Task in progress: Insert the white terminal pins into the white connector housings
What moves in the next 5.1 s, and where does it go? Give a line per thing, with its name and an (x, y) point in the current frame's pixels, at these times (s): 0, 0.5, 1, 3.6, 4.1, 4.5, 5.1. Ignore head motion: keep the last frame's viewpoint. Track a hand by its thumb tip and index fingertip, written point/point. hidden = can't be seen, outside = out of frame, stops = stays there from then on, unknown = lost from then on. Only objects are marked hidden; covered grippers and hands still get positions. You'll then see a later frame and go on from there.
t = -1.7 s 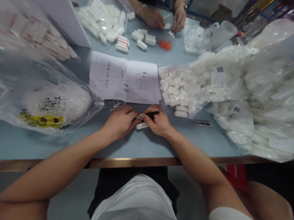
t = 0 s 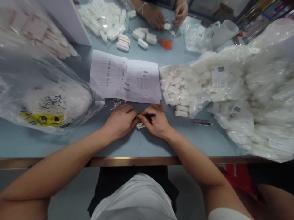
black tweezers: (149, 116) (156, 117) (156, 117) (165, 116) (171, 111) (175, 108) (179, 104)
left hand: (141, 118)/(136, 117) (140, 120)/(138, 115) (133, 112)/(129, 102) unknown
right hand: (139, 115)/(141, 118) (148, 114)/(145, 111) (149, 116)/(145, 111) (156, 114)/(152, 110) (186, 105)/(178, 99) (181, 102)/(179, 96) (182, 101)/(181, 94)

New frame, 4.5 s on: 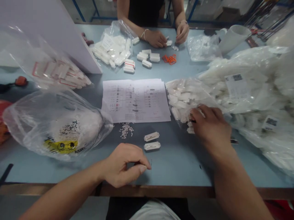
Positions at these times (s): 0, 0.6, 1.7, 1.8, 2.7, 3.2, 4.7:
black tweezers: (188, 126) (193, 120) (186, 155) (184, 157) (169, 167) stops
white connector housing: (152, 137) (152, 137) (153, 136) (153, 135) (151, 129) stops
white connector housing: (152, 146) (152, 146) (154, 145) (154, 143) (151, 135) stops
white connector housing: hidden hidden (174, 136) (172, 137) (156, 153) stops
left hand: (144, 167)/(151, 173) (145, 167)/(150, 172) (149, 148)/(151, 144) (149, 146)/(150, 142) (148, 139)/(142, 121) stops
right hand: (195, 117)/(191, 112) (196, 116)/(194, 109) (180, 141)/(172, 137) (178, 144)/(170, 139) (160, 156)/(156, 153) stops

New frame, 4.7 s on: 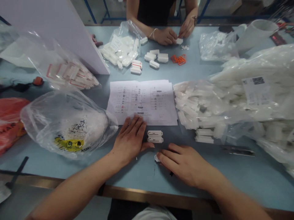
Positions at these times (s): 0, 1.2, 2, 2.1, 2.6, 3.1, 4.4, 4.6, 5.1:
black tweezers: (172, 174) (174, 168) (176, 157) (172, 158) hidden hidden hidden hidden (173, 133)
white connector housing: (158, 157) (158, 155) (158, 148) (157, 149) (159, 151) stops
left hand: (152, 142)/(145, 123) (151, 141)/(146, 124) (97, 134)/(107, 122) (102, 142)/(112, 129) (154, 157)/(156, 149) (100, 129)/(100, 125) (130, 135)/(135, 129) (129, 135)/(133, 130) (129, 130)/(130, 131)
right hand: (166, 162)/(160, 157) (164, 160)/(161, 149) (168, 154)/(163, 145) (168, 154)/(162, 148) (165, 152)/(165, 153) (169, 144)/(169, 143) (169, 140)/(171, 140) (172, 138)/(172, 138) (167, 127)/(165, 127)

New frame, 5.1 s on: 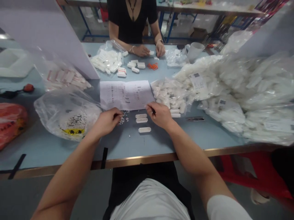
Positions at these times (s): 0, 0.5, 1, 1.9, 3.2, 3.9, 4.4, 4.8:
black tweezers: (153, 111) (151, 116) (150, 122) (146, 124) (147, 132) (146, 134) (146, 134) (147, 132)
bunch of white terminal pins: hidden (116, 113) (120, 120) (134, 125) hidden hidden hidden hidden
left hand: (121, 116)/(122, 117) (119, 111)/(116, 112) (126, 116)/(123, 117) (137, 122)/(135, 125) (142, 133)/(138, 130) (142, 132)/(139, 130) (141, 132)/(138, 128) (142, 131)/(138, 128)
right hand: (147, 106)/(147, 109) (146, 112)/(148, 115) (144, 117)/(141, 117) (139, 124)/(138, 124) (145, 127)/(146, 129) (144, 128)/(146, 131) (143, 128)/(143, 130) (145, 127)/(143, 129)

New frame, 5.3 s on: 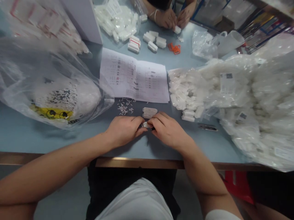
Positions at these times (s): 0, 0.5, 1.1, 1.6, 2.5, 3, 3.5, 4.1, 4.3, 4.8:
left hand: (146, 129)/(140, 123) (145, 128)/(140, 123) (144, 126)/(139, 121) (145, 124)/(140, 116) (144, 116)/(143, 115) (141, 112)/(141, 112) (140, 115)/(140, 117) (139, 114)/(140, 116) (136, 117)/(140, 114) (142, 114)/(145, 113)
right hand: (151, 127)/(149, 126) (149, 128)/(147, 127) (151, 128)/(147, 125) (153, 125)/(148, 121) (148, 121)/(144, 120) (151, 123)/(148, 123) (149, 124)/(146, 124) (149, 129)/(146, 127) (151, 125)/(146, 122) (147, 121)/(144, 119)

